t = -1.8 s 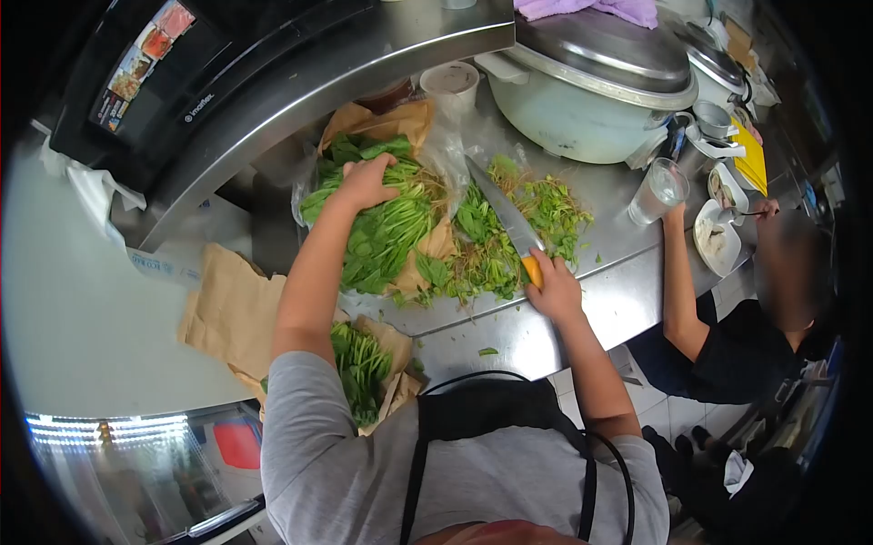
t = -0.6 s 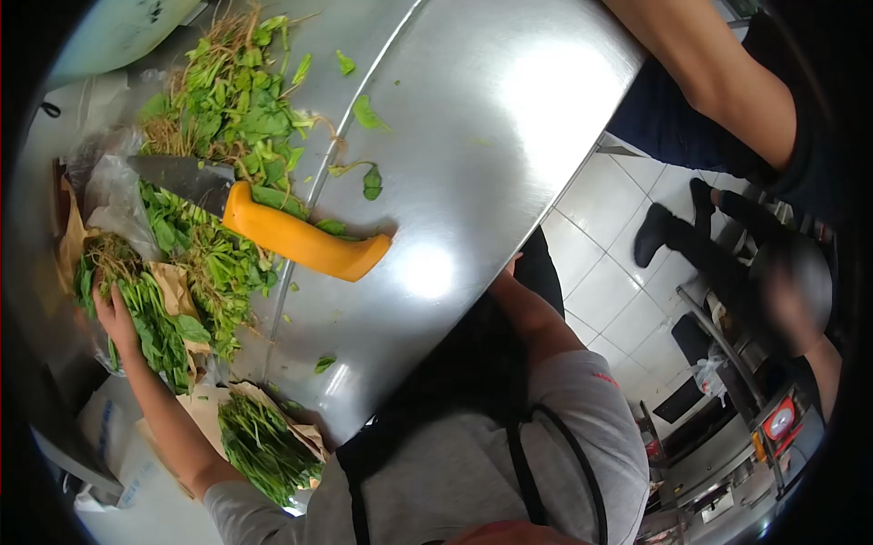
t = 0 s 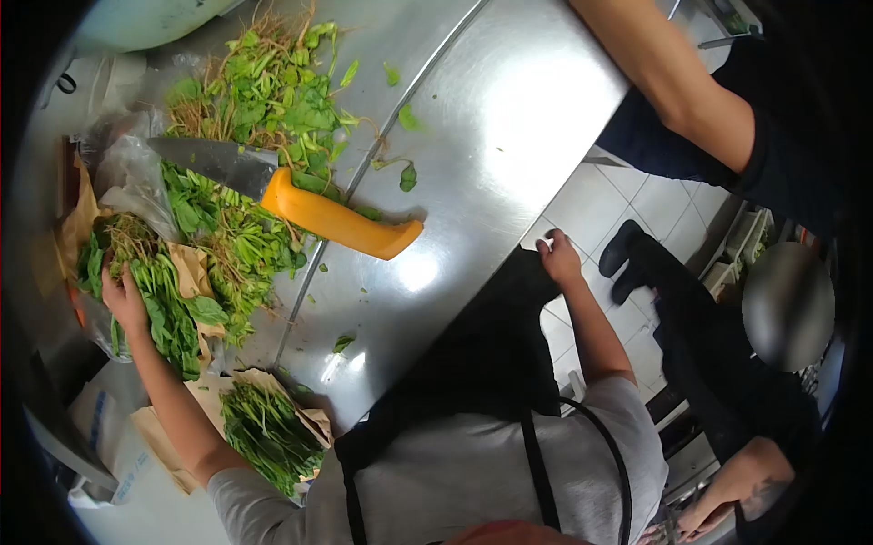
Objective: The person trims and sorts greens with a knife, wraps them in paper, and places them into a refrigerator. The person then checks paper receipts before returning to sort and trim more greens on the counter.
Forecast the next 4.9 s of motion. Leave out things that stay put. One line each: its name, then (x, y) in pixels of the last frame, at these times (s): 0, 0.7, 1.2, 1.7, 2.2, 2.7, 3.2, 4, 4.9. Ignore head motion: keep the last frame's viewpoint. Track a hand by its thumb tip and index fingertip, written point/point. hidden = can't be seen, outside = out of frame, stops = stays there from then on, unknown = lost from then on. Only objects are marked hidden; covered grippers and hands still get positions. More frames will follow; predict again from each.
bunch of leafy greens: (147, 279) (147, 279) (147, 279) (147, 279) (147, 279) (146, 269) (130, 292) (122, 336) (117, 379)
left hand: (122, 265)/(110, 251) (128, 262)/(115, 250) (109, 283)/(92, 270) (75, 301)/(76, 283) (136, 290)/(124, 275) (125, 253)/(102, 247) (107, 303)/(101, 283) (108, 352)/(82, 354) (111, 394)/(96, 390)
right hand: (540, 240)/(549, 234) (549, 276)/(551, 269) (578, 267)/(590, 260) (399, 409)/(385, 385) (315, 301)/(309, 263) (305, 264)/(303, 232) (150, 328)/(153, 317) (98, 324)/(75, 307) (97, 345)/(69, 348)

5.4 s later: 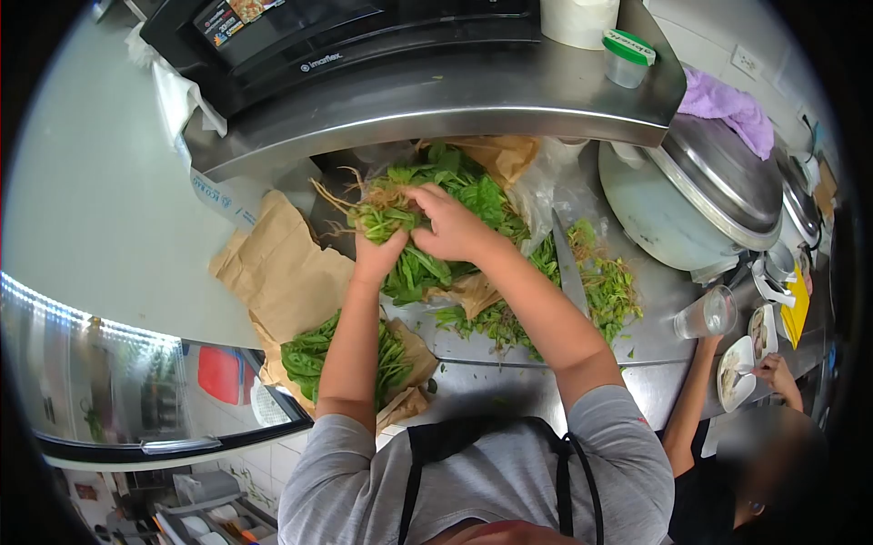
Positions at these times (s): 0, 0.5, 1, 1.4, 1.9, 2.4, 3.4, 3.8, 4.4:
yellow-handled knife: (573, 286) (573, 286) (573, 286) (573, 286) (573, 286) (573, 286) (576, 321) (557, 316) (556, 305)
bunch of leafy greens: (390, 225) (433, 211) (392, 232) (382, 240) (451, 268) (486, 303) (536, 305) (534, 305) (520, 313)
left hand: (409, 228)/(392, 197) (462, 235)/(399, 192) (413, 225)/(401, 203) (407, 242)/(388, 212) (487, 309)/(472, 254) (507, 317)/(514, 281) (541, 301)/(533, 289) (542, 306)/(533, 292) (536, 310)/(547, 284)
right hand: (407, 236)/(402, 189) (431, 221)/(442, 185) (383, 282)/(394, 203) (413, 291)/(412, 194) (439, 323)/(448, 248) (471, 357)/(494, 284) (585, 363)/(592, 340) (570, 341)/(570, 332) (562, 334)/(571, 311)

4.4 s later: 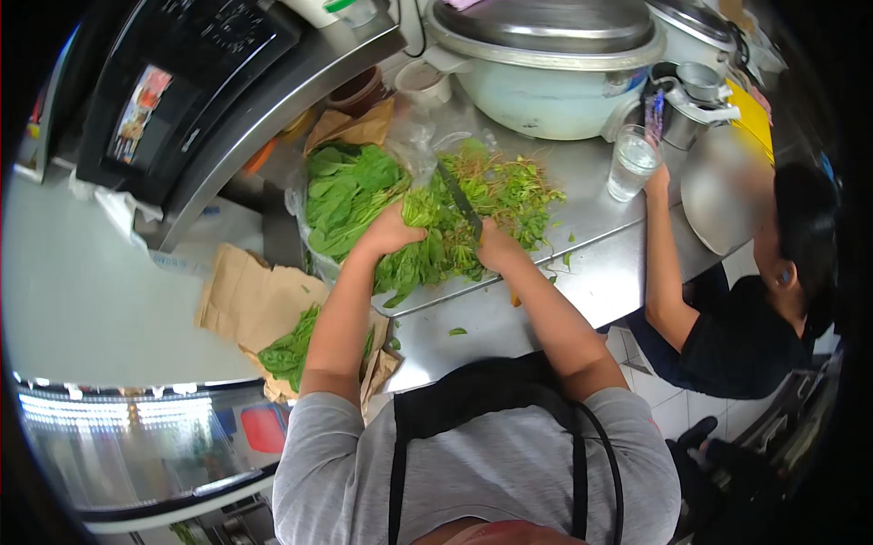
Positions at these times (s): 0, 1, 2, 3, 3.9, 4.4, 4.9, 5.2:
bunch of leafy greens: (415, 243) (402, 259) (323, 343) (311, 347) (320, 347) hidden hidden hidden
pile of trimmed greens: (300, 352) (300, 352) (300, 352) (300, 352) (320, 356) (308, 355) (323, 350) (330, 348)
left hand: (426, 233)/(429, 207) (405, 222)/(401, 210) (315, 328)/(296, 319) (314, 311)/(307, 307) (297, 335)/(292, 325) (276, 330)/(272, 317) (295, 329)/(288, 316) (305, 336)/(290, 319)
right hand: (485, 248)/(488, 224) (408, 222)/(409, 215) (357, 333)/(343, 313) (332, 390)/(303, 353) (336, 381)/(304, 345) (337, 400)/(296, 352) (345, 391)/(307, 355) (340, 391)/(305, 360)

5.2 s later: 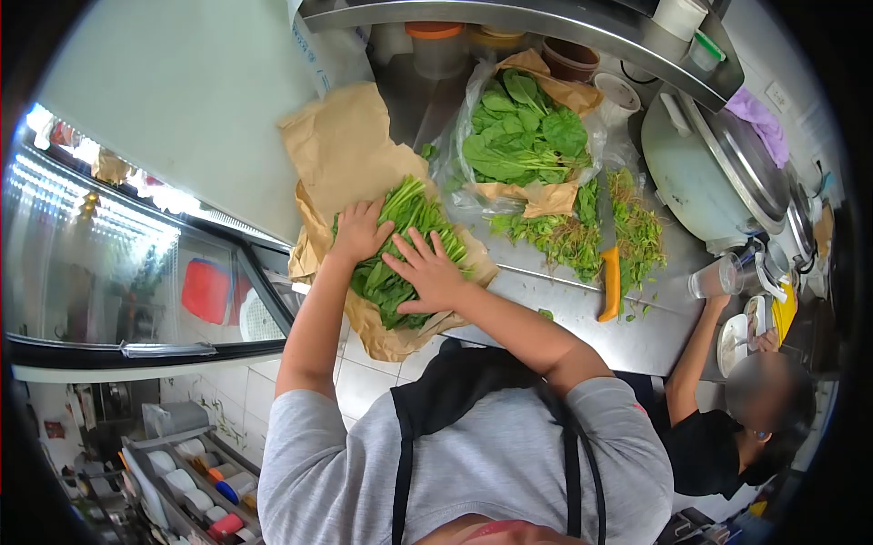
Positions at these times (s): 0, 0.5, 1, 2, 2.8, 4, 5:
brown paper sheet: (366, 198) (366, 198) (369, 181) (361, 167) stops
pile of trimmed greens: (398, 256) (391, 249) (392, 222) stops
left hand: (391, 228)/(379, 199) (379, 197)/(368, 181) (346, 158)/(349, 162) (537, 120)/(534, 111) (542, 168)/(543, 132) (558, 142)/(555, 142) (556, 131)/(559, 126)
right hand: (401, 310)/(386, 256) (410, 319)/(405, 251) (495, 293)/(523, 235) (602, 222)/(604, 208) (580, 207)/(580, 192) (612, 266)/(619, 252) (610, 272)/(619, 262)

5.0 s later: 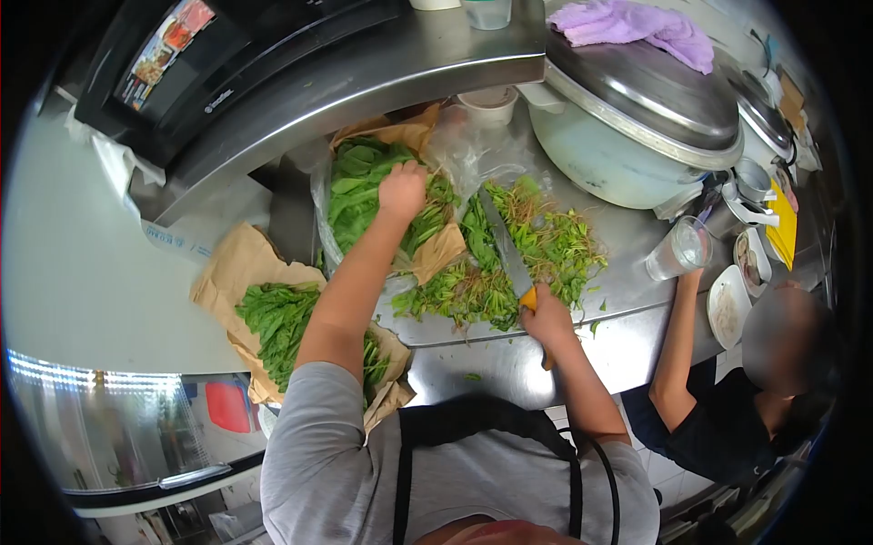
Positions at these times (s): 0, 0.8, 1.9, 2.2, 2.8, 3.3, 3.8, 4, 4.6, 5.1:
yellow-handled knife: (520, 278) (520, 280) (520, 276) (544, 284) (530, 308) (510, 300) (528, 299) (534, 271) (543, 268) (543, 268)
bunch of leafy greens: (402, 202) (383, 202) (324, 244) (462, 274) (463, 281) (462, 284) (443, 283) (393, 291) (340, 361) (328, 359)
left hand: (416, 187)/(418, 179) (396, 187)/(408, 156) (299, 205)/(302, 193) (482, 263)/(469, 229) (478, 278)/(472, 260) (481, 279)/(479, 264) (454, 267)/(454, 250) (396, 268)/(397, 252) (344, 340)/(320, 326) (327, 330)/(321, 320)
right hand: (528, 310)/(538, 293) (528, 310)/(540, 295) (526, 309)/(535, 293) (549, 325)/(560, 304) (549, 355)/(555, 334) (525, 336)/(525, 322) (539, 333)/(544, 305) (541, 320)/(544, 289) (418, 379)/(405, 372) (350, 389)/(351, 388)

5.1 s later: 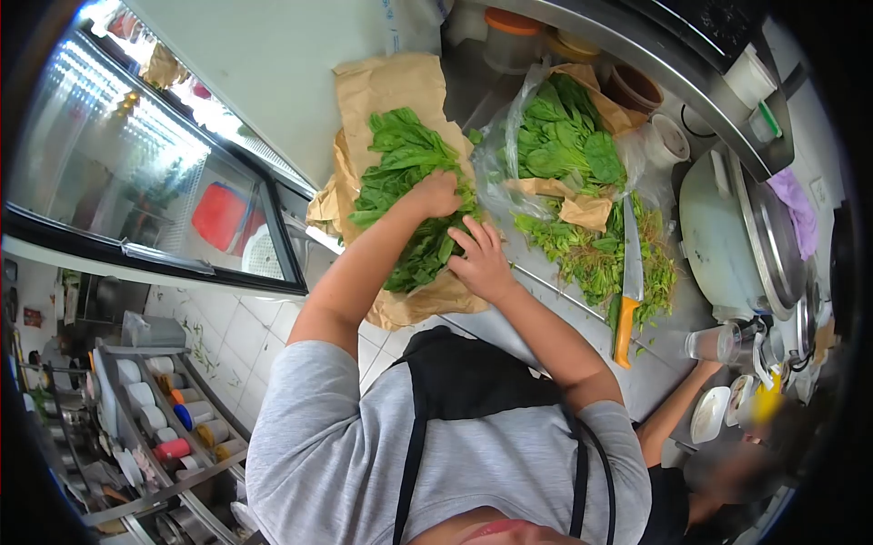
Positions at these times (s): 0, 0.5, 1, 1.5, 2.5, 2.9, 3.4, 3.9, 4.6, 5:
brown paper sheet: (402, 177) (407, 171) (407, 174) (412, 186) (440, 231) (432, 223) (428, 205) (430, 208) (431, 224) (431, 211)
pile of trimmed greens: (406, 191) (408, 167) (402, 154) (393, 161) (391, 218) (383, 216) (372, 213) stops
left hand: (457, 198)/(451, 186) (447, 145)/(446, 169) (428, 213)/(424, 173) (417, 207)/(420, 178) (427, 253)/(420, 210) (421, 232)/(423, 207) (421, 226)/(415, 170) (423, 226)/(414, 179) (414, 218)/(403, 180) (404, 220)/(421, 223)
right hand: (456, 265)/(459, 264) (434, 203)/(439, 198) (427, 169)/(429, 171) (408, 146)/(409, 124) (405, 193)/(411, 203) (444, 243)/(421, 189) (438, 220)/(430, 180) (435, 219)/(427, 180) (448, 243)/(426, 195) (436, 213)/(429, 189)

